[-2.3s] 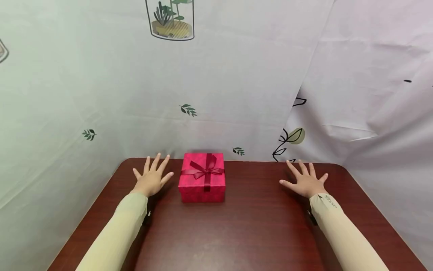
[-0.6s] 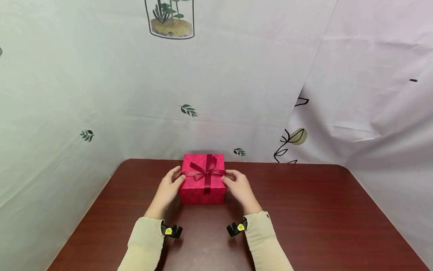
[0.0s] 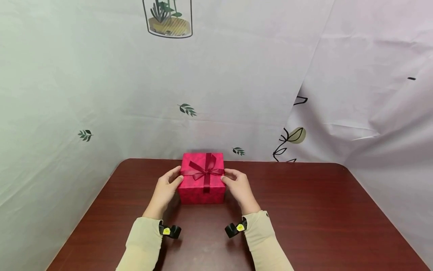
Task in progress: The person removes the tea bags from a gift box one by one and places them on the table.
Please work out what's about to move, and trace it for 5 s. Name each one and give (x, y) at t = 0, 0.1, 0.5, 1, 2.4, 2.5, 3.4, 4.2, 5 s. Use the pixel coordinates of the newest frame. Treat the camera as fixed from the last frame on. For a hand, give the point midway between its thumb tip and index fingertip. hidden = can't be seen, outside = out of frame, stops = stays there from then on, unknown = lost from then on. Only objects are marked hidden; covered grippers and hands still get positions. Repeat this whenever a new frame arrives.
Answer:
red gift box lid with ribbon bow: (202, 172) (203, 171) (202, 167) (198, 160) (169, 162) (166, 164) (148, 179) (154, 183) (154, 180)
left hand: (177, 173) (177, 172) (176, 169) (170, 162) (136, 159) (133, 160) (121, 175) (125, 182) (128, 182)
right hand: (219, 175) (219, 174) (220, 172) (220, 166) (186, 180) (182, 182) (157, 192) (162, 194) (161, 194)

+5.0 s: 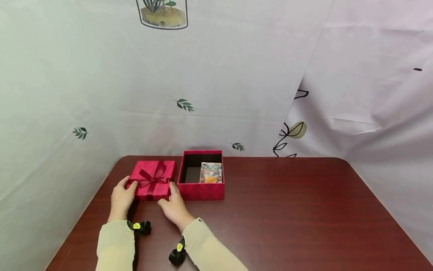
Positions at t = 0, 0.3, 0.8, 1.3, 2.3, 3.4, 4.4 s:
left hand: (125, 181) (122, 180) (125, 172) (138, 165) (186, 170) (199, 178) (198, 175)
right hand: (159, 192) (158, 192) (162, 201) (207, 182) (221, 171) stops

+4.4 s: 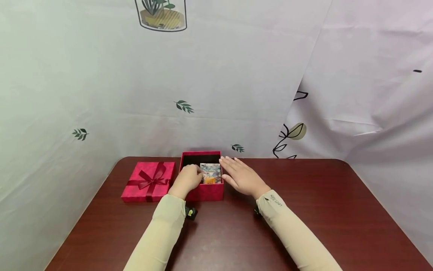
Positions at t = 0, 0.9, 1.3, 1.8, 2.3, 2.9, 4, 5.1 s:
tea bag with orange label: (210, 179) (209, 179) (207, 175) (201, 169) (208, 185) (218, 208) (239, 221) (243, 222)
left hand: (198, 176) (199, 171) (196, 165) (187, 160) (192, 175) (205, 196) (224, 213) (224, 210)

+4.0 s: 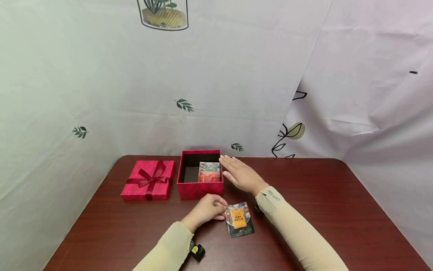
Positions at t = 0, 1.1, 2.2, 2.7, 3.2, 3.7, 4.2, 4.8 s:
left hand: (224, 211) (224, 208) (203, 170) (202, 170) (200, 171) (200, 170) stops

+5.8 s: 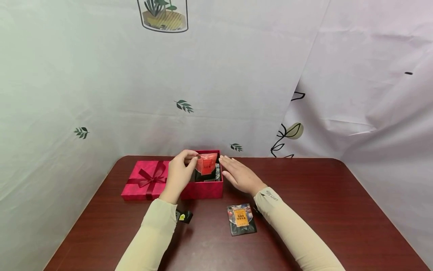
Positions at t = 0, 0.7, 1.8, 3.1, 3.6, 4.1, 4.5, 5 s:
tea bag with red label: (206, 166) (207, 183) (212, 218) (215, 225) stops
left hand: (194, 157) (192, 172) (196, 208) (197, 215) (197, 200) (193, 172) (197, 165) (198, 165)

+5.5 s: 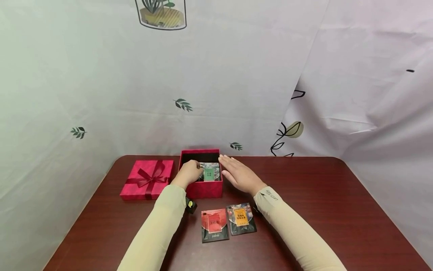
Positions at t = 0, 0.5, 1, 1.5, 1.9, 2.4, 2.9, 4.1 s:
tea bag with green label: (209, 174) (210, 174) (211, 174) (210, 172) (209, 170) (202, 167) (198, 169) (187, 207)
left hand: (198, 170) (196, 165) (198, 166) (198, 164) (197, 162) (188, 158) (179, 161) (170, 198)

